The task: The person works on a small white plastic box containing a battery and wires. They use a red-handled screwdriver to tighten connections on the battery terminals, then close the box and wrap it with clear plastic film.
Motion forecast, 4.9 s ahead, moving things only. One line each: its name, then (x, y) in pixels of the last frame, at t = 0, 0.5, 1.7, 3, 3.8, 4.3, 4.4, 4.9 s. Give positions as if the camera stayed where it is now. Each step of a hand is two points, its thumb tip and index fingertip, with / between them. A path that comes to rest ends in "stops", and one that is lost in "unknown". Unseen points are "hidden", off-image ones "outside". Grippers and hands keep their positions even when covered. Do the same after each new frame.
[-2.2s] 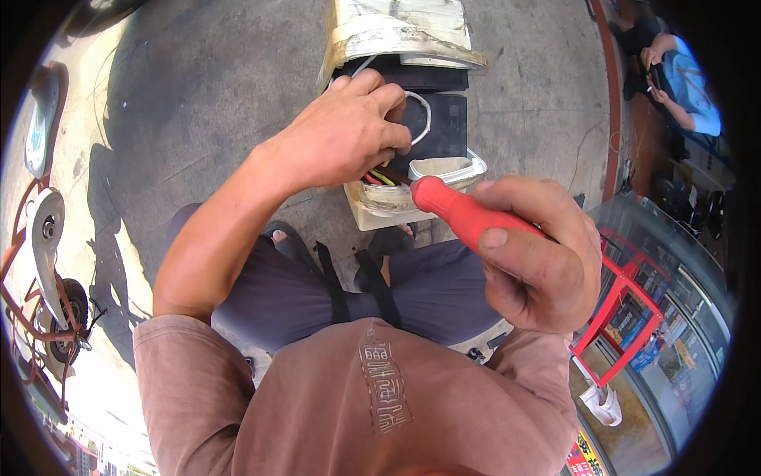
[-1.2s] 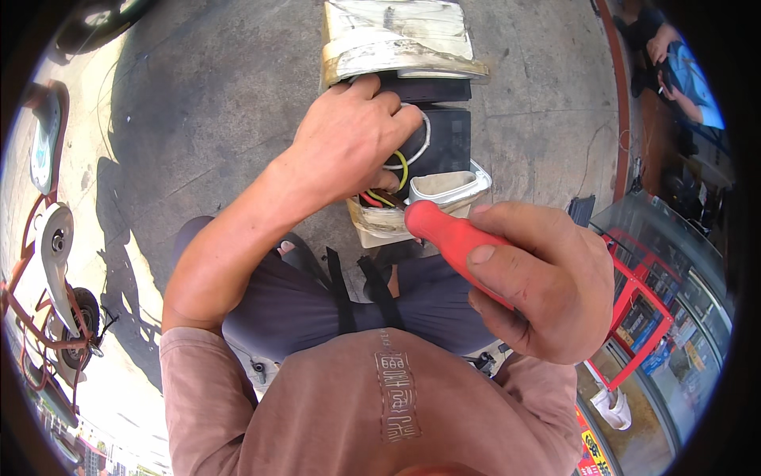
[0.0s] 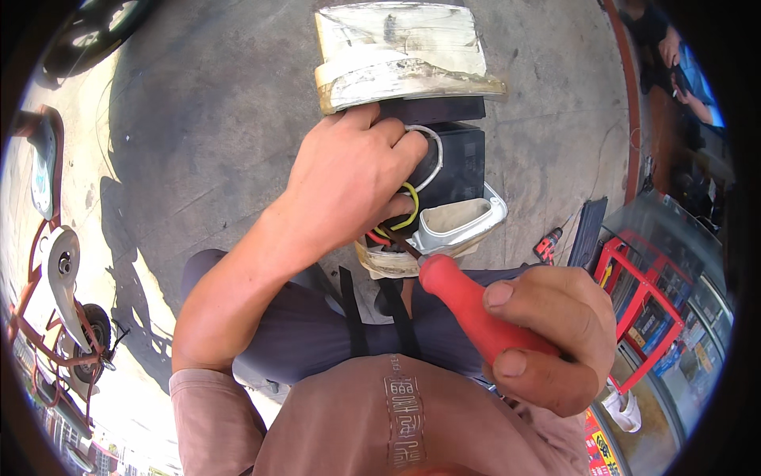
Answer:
white plastic battery box: (411, 137) (410, 140) (413, 146) (392, 133) (407, 138) (428, 142) (392, 138) (410, 138)
red-handled screwdriver: (461, 295) (450, 301) (452, 276) (439, 257) (600, 216) hidden hidden hidden
left hand: (394, 199)/(405, 156) (391, 205)/(409, 156) (394, 196)/(408, 167) (342, 14)/outside (382, 181)/(340, 146) (396, 189)/(337, 141) (379, 184)/(327, 145) (392, 181)/(359, 144)
right hand: (472, 357)/(505, 347) (478, 359)/(483, 383) (497, 330)/(474, 309) (492, 280)/(478, 249) (676, 262)/(685, 226) (476, 231)/(481, 231) (472, 211)/(474, 210) (487, 154)/(465, 126)

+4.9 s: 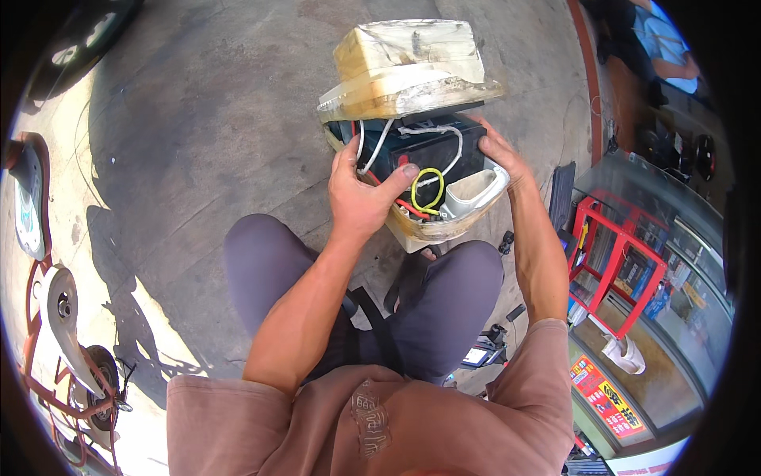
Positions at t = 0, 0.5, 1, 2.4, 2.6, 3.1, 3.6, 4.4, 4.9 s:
white plastic battery box: (414, 131) (403, 142) (407, 142) (425, 132) (422, 128) (419, 131) (412, 134) (369, 131) (365, 130)
left hand: (410, 169)/(367, 140) (385, 171)/(339, 149) (381, 178)/(350, 174) (405, 220)/(357, 179) (448, 252)/(359, 177) (436, 235)/(346, 177) (415, 225)/(376, 167) (377, 232)/(312, 153) (381, 236)/(314, 158)
right hand: (481, 139)/(455, 116) (462, 127)/(431, 112) (459, 135)/(431, 116) (473, 122)/(453, 119) (473, 118)/(452, 117) (464, 122)/(447, 118) (458, 120)/(449, 116) (428, 197)/(441, 187) (428, 197)/(437, 184)

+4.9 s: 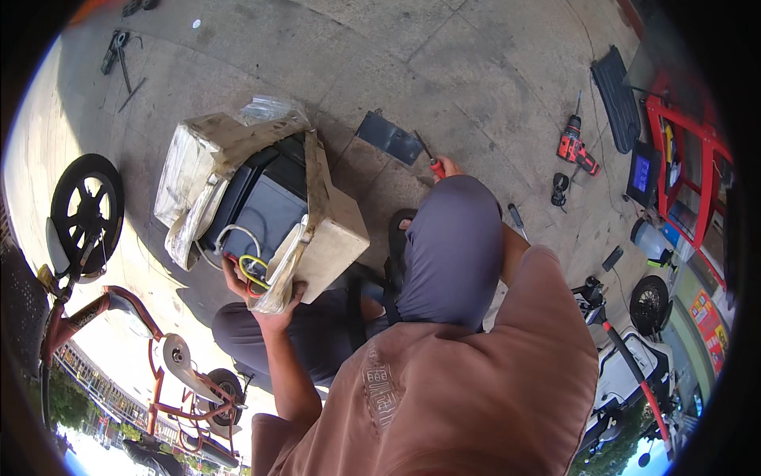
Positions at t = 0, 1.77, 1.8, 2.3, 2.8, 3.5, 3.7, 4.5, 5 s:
red-handled screwdriver: (436, 167) (268, 310) (269, 309) (269, 324) (261, 323) (261, 319) (259, 324) (251, 324) (263, 325)
left hand: (310, 282)/(227, 254) (324, 266)/(249, 235) stops
right hand: (438, 174)/(446, 154) (297, 347)/(255, 314) (296, 347)/(257, 313) (299, 362)/(258, 331) (296, 361)/(249, 328) (286, 363)/(257, 319) (299, 369)/(251, 343) (284, 369)/(241, 342) (300, 377)/(260, 355)

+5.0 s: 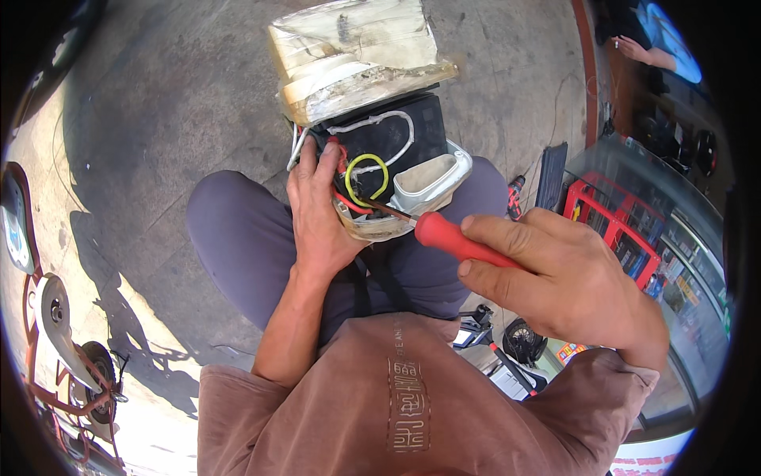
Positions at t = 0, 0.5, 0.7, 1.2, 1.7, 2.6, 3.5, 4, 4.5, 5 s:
white plastic battery box: (371, 117) (366, 114) (369, 115) (366, 116) (368, 118) (366, 115) (368, 118) (357, 110) (360, 109) (351, 109)
red-handled screwdriver: (442, 234) (426, 232) (431, 231) (422, 238) (423, 239) (425, 232) (427, 235) (527, 165) (430, 135) hidden
left hand: (385, 212)/(332, 142) (391, 210)/(338, 143) (391, 209)/(350, 143) (387, 210)/(355, 151) (388, 208)/(357, 150) (385, 207)/(352, 146) (389, 206)/(352, 148) (378, 200)/(343, 140) (363, 204)/(317, 142) (356, 200)/(312, 137)
right hand: (500, 287)/(470, 264) (482, 285)/(455, 229) (492, 287)/(463, 227) (489, 290)/(446, 243) (479, 280)/(443, 238) (488, 281)/(455, 229) (483, 274)/(466, 227) (593, 244)/(600, 171) (426, 171)/(433, 168) (448, 200)/(450, 176)

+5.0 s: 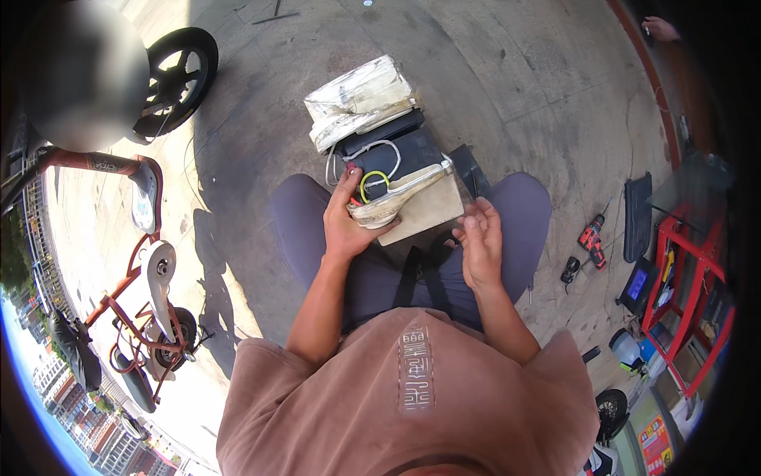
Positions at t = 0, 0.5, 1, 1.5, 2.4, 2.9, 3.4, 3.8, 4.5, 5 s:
left hand: (393, 220)/(355, 171) (377, 230)/(356, 180) (368, 89)/(357, 67) (369, 96)/(354, 69) (368, 84)/(356, 65) (340, 91)/(338, 77) (335, 105)/(327, 85) (338, 103)/(334, 85) (337, 103)/(328, 85) (357, 185)/(353, 167)
right hand: (465, 218)/(477, 200) (418, 203)/(424, 194) (411, 190)/(419, 177) (412, 181)/(423, 170) (384, 202)/(373, 145) (362, 191)/(367, 148) (380, 183)/(361, 147) (400, 192)/(394, 139) (384, 184)/(341, 132) (409, 194)/(341, 141)

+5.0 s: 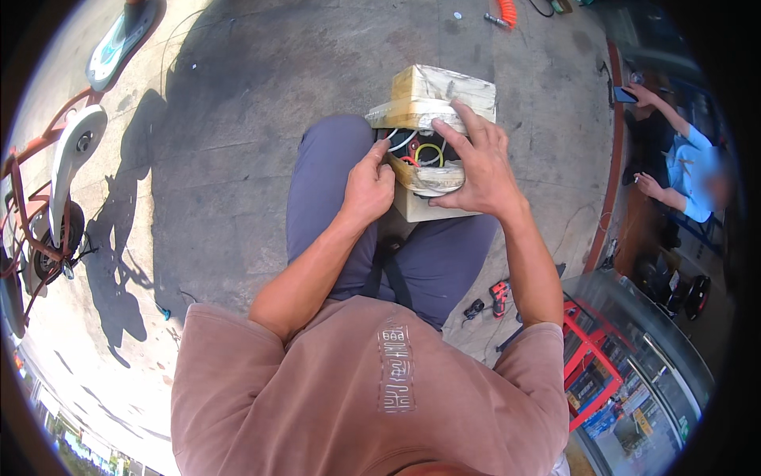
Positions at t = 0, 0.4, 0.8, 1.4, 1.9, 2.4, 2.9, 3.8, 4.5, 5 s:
white plastic battery box: (436, 143) (437, 142) (439, 143) (439, 144) (437, 142) (435, 145) (437, 147) (424, 149) (399, 164) (390, 158)
left hand: (384, 161)/(384, 142) (395, 146)/(393, 140) (401, 142)/(397, 138) (408, 190)/(393, 138) (406, 187)/(397, 92) (415, 100)/(407, 70) (438, 90)/(425, 79) (437, 65)/(418, 76) (443, 106)/(434, 126) (400, 101)/(386, 123)
right hand: (441, 198)/(434, 123) (441, 198)/(433, 123) (439, 196)/(434, 120) (423, 182)/(436, 109) (435, 208)/(462, 170) (450, 198)/(439, 165) (452, 198)/(441, 167) (447, 186)/(427, 153) (438, 160)/(421, 137) (436, 160)/(425, 141)

